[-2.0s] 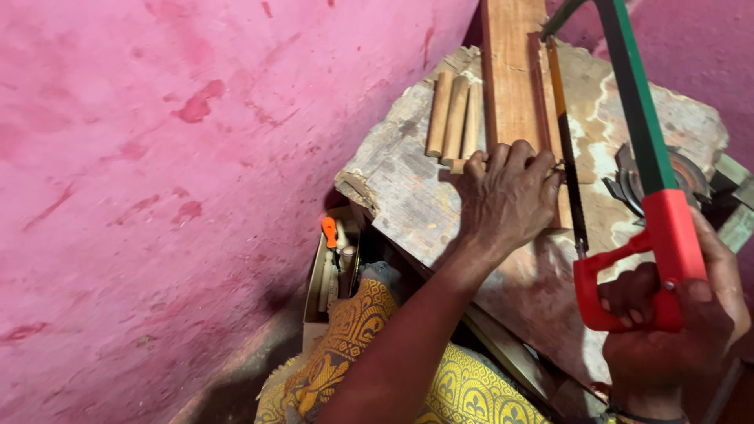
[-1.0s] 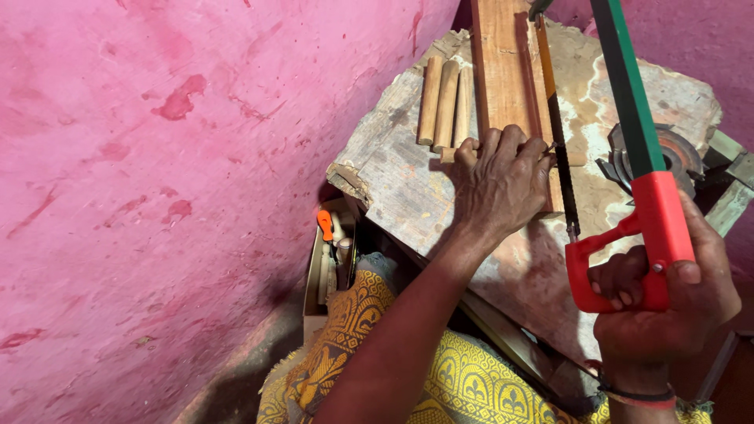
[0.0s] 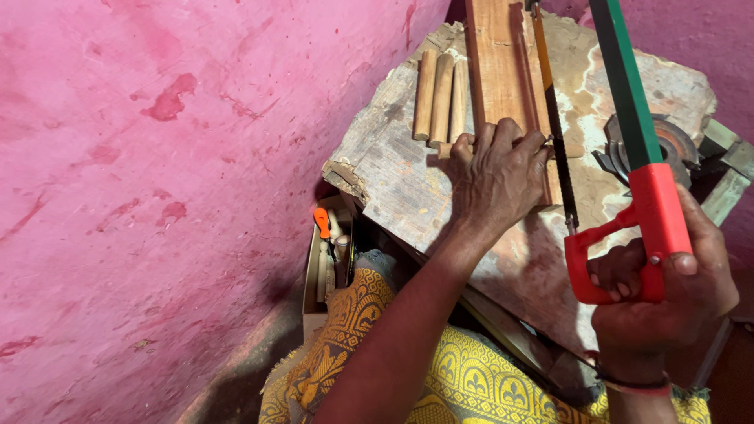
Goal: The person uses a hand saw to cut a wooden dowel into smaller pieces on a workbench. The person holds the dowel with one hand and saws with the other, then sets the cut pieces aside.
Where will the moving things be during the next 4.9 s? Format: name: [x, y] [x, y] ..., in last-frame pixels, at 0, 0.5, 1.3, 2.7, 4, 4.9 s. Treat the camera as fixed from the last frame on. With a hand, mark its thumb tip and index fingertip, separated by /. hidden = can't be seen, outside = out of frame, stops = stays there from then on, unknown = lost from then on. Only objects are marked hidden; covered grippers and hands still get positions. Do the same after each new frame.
green hacksaw with red handle: [641, 144] [668, 149] [640, 150] [644, 150] [657, 167] [653, 164]
left hand: [545, 157]/[538, 144] [547, 155]/[539, 145] [547, 154]/[539, 142] [552, 156]/[546, 146] [562, 169]/[557, 156] [564, 171]/[557, 160]
right hand: [698, 252]/[662, 196] [717, 275]/[691, 206] [696, 274]/[670, 212] [692, 270]/[666, 212] [694, 295]/[686, 235] [693, 297]/[682, 237]

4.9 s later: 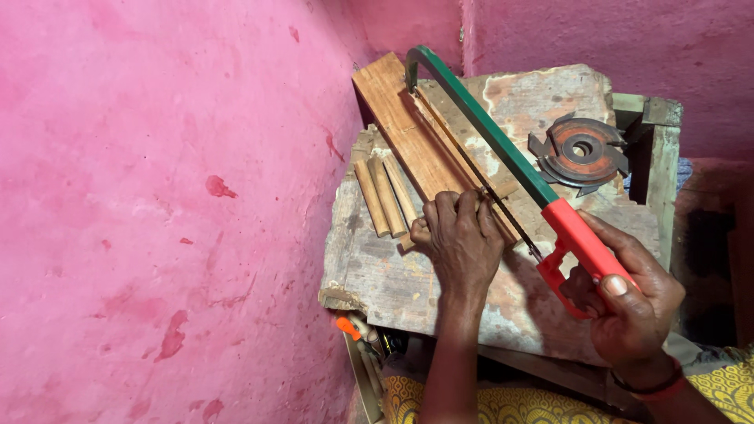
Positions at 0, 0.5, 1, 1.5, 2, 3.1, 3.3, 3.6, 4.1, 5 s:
green hacksaw with red handle: [531, 183] [534, 186] [533, 186] [531, 180] [523, 176] [528, 185] [517, 174] [524, 184] stops
right hand: [616, 276]/[591, 220] [613, 280]/[591, 225] [610, 277]/[590, 224] [610, 272]/[591, 217] [606, 268]/[584, 215] [603, 264]/[568, 215] [591, 256]/[556, 193] [602, 261]/[564, 212] [605, 256]/[568, 212] [607, 261]/[576, 212]

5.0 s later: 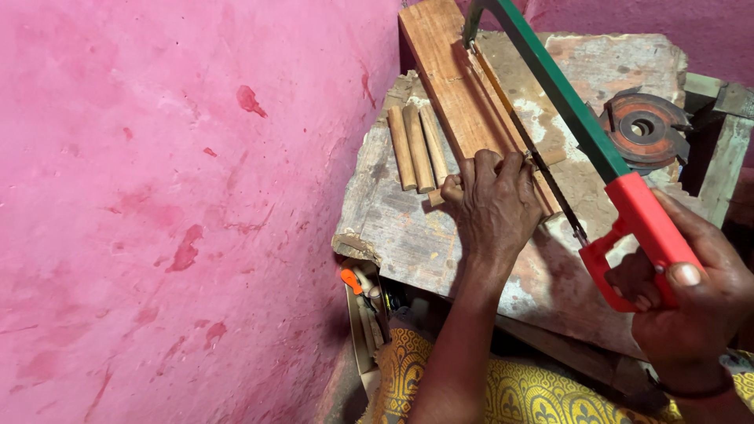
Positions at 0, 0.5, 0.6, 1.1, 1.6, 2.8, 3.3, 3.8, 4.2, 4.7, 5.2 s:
green hacksaw with red handle: [603, 155] [600, 150] [589, 139] [588, 140] [590, 139] [602, 154] [603, 153] [604, 150] [607, 148] [602, 141] [599, 138]
right hand: [684, 254]/[648, 200] [678, 255]/[642, 192] [664, 246]/[643, 191] [659, 243]/[643, 190] [655, 240]/[645, 190] [682, 256]/[642, 198] [682, 252]/[642, 200] [683, 251]/[640, 201] [689, 250]/[649, 193] [686, 240]/[652, 185] [652, 255]/[666, 183]

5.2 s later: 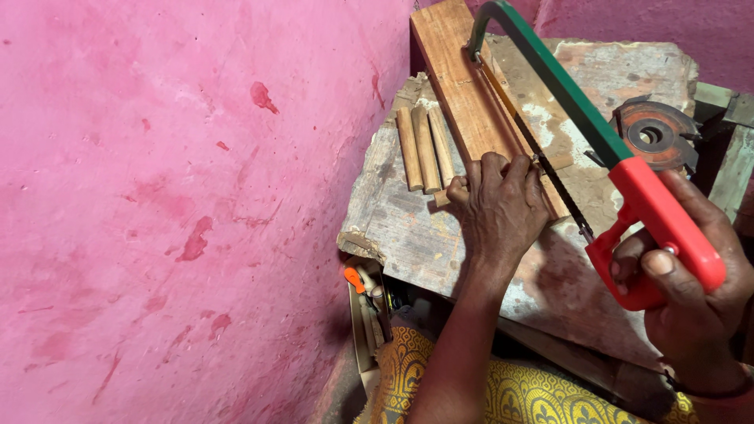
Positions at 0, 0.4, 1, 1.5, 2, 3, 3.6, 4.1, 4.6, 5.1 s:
green hacksaw with red handle: [606, 141] [611, 145] [604, 149] [594, 138] [593, 138] [605, 155] [596, 146] [600, 156] [591, 137] [601, 145]
right hand: [657, 259]/[672, 188] [678, 249]/[659, 188] [671, 249]/[633, 191] [658, 250]/[647, 189] [654, 245]/[643, 186] [665, 255]/[642, 199] [655, 251]/[644, 191] [656, 263]/[638, 202] [651, 240]/[640, 192] [664, 253]/[650, 191]

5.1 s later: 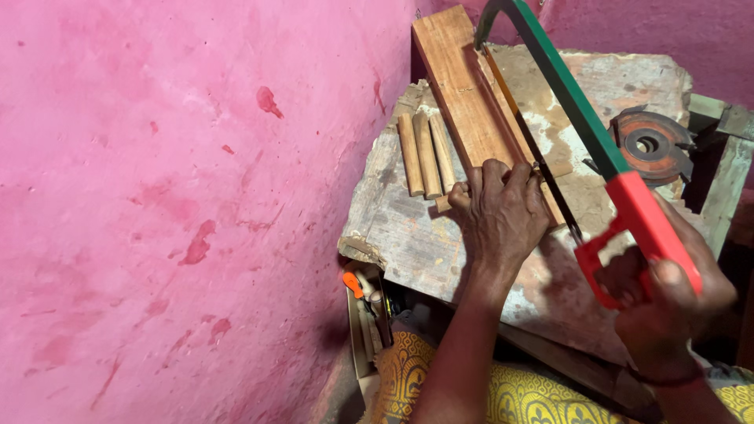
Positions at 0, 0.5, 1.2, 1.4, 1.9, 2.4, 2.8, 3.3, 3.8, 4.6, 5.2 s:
green hacksaw with red handle: [604, 154] [610, 165] [596, 145] [607, 160] [611, 167] [611, 170] [609, 157] [612, 157] [614, 162] [592, 137] [597, 143]
right hand: [667, 261]/[652, 200] [671, 270]/[646, 215] [652, 245]/[649, 191] [665, 263]/[655, 208] [677, 270]/[654, 211] [670, 269]/[643, 213] [672, 268]/[653, 203] [677, 261]/[646, 208] [679, 269]/[645, 213] [655, 244]/[644, 181] [653, 245]/[644, 188]

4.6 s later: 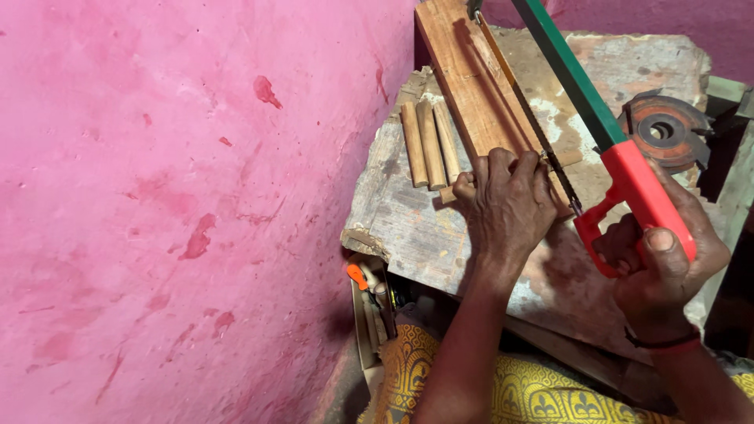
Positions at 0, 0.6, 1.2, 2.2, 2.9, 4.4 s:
green hacksaw with red handle: [600, 124] [605, 130] [614, 139] [604, 129] [617, 157] [615, 146]
right hand: [665, 234]/[654, 169] [662, 235]/[654, 176] [673, 251]/[659, 190] [661, 234]/[654, 176] [681, 261]/[639, 200] [673, 245]/[637, 187]

